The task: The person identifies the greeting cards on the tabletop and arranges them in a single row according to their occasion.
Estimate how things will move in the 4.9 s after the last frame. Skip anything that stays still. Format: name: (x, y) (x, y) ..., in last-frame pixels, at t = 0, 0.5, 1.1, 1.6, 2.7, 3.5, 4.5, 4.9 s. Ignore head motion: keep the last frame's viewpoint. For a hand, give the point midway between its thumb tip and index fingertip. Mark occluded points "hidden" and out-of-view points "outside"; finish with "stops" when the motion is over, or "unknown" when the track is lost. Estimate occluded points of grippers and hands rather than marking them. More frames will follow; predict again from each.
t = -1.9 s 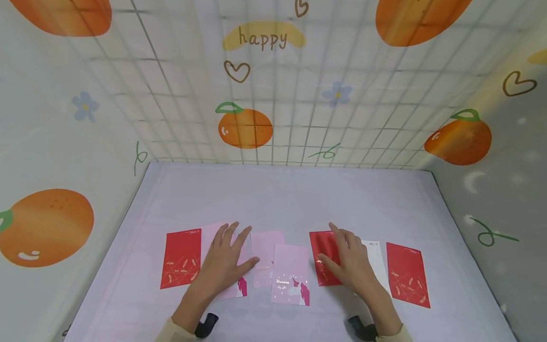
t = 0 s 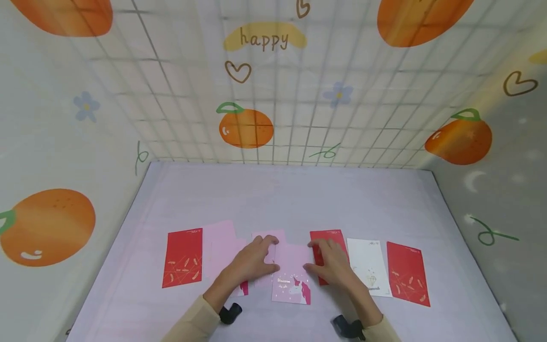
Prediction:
pink unicorn greeting card: (291, 273) (291, 273) (292, 274) (292, 273) (291, 268) (286, 253) (284, 252) (286, 245)
left hand: (277, 255) (278, 255) (277, 256) (278, 257) (274, 253) (267, 242) stops
right hand: (305, 257) (305, 256) (306, 256) (309, 254) (308, 244) (301, 251) (299, 256) (302, 251)

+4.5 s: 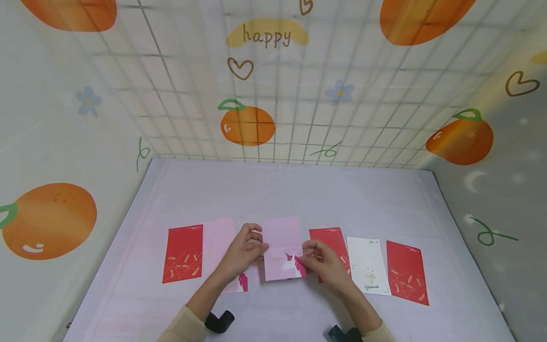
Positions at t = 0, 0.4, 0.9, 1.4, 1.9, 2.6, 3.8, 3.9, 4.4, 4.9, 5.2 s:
pink unicorn greeting card: (284, 249) (286, 242) (288, 240) (286, 238) (282, 234) (257, 218) (204, 182) (202, 181) (194, 179) stops
left hand: (264, 238) (266, 240) (269, 247) (267, 247) (263, 241) (239, 227) (187, 190) (183, 188) (175, 187) (169, 185) (169, 184)
right hand: (299, 253) (301, 249) (303, 247) (302, 246) (297, 242) (272, 226) (220, 193) (216, 192) (207, 191) (203, 194) (203, 193)

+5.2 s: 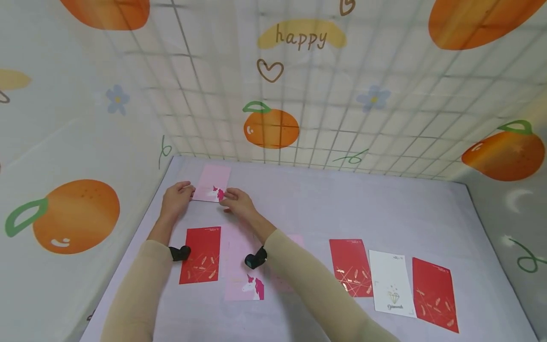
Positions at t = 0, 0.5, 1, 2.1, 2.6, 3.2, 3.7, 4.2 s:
left hand: (189, 184) (190, 185) (190, 185) (228, 211) (238, 224) (249, 237) (252, 241) (259, 240)
right hand: (222, 195) (222, 194) (223, 194) (268, 221) (284, 235) (292, 249) (295, 251) (301, 244)

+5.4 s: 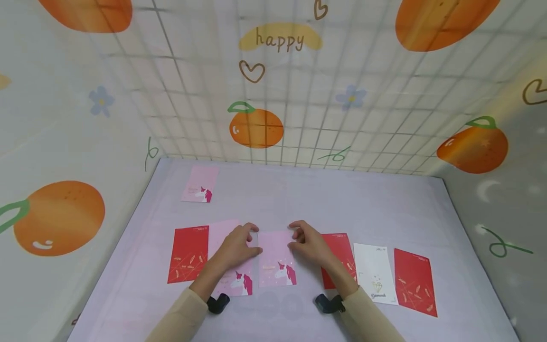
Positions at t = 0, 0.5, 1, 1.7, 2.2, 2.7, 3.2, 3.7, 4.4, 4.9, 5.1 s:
pink unicorn greeting card: (277, 257) (277, 257) (276, 259) (275, 260) (275, 260) (276, 261) (278, 261) (280, 261) (289, 244) stops
left hand: (259, 240) (259, 243) (259, 246) (259, 247) (259, 246) (261, 245) (264, 243) (265, 242) (266, 251) stops
right hand: (288, 235) (287, 236) (288, 238) (288, 238) (288, 237) (291, 238) (295, 237) (298, 236) (307, 223) stops

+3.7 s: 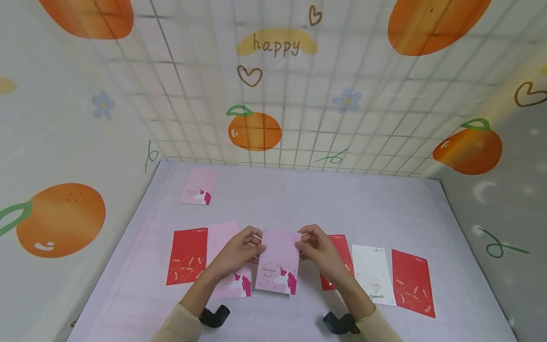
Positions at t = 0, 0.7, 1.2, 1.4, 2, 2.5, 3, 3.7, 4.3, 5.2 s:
pink unicorn greeting card: (278, 261) (286, 244) (287, 244) (286, 244) (281, 234) (279, 231) (279, 231) (274, 225) (254, 207) (238, 193)
left hand: (263, 243) (264, 252) (265, 254) (264, 253) (262, 247) (260, 244) (260, 243) (254, 235) (236, 217) (221, 202)
right hand: (295, 238) (305, 224) (306, 224) (305, 223) (299, 233) (295, 240) (295, 239) (289, 232) (270, 214) (252, 201)

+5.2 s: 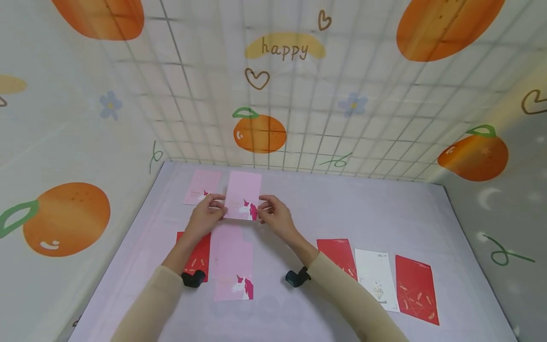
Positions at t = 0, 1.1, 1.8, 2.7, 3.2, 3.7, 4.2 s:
pink unicorn greeting card: (243, 196) (232, 189) stops
left hand: (225, 203) (214, 193) (215, 196) (222, 196) (228, 210) (228, 223) (229, 231)
right hand: (256, 204) (243, 196) (241, 196) (249, 195) (260, 207) (266, 222) (269, 230)

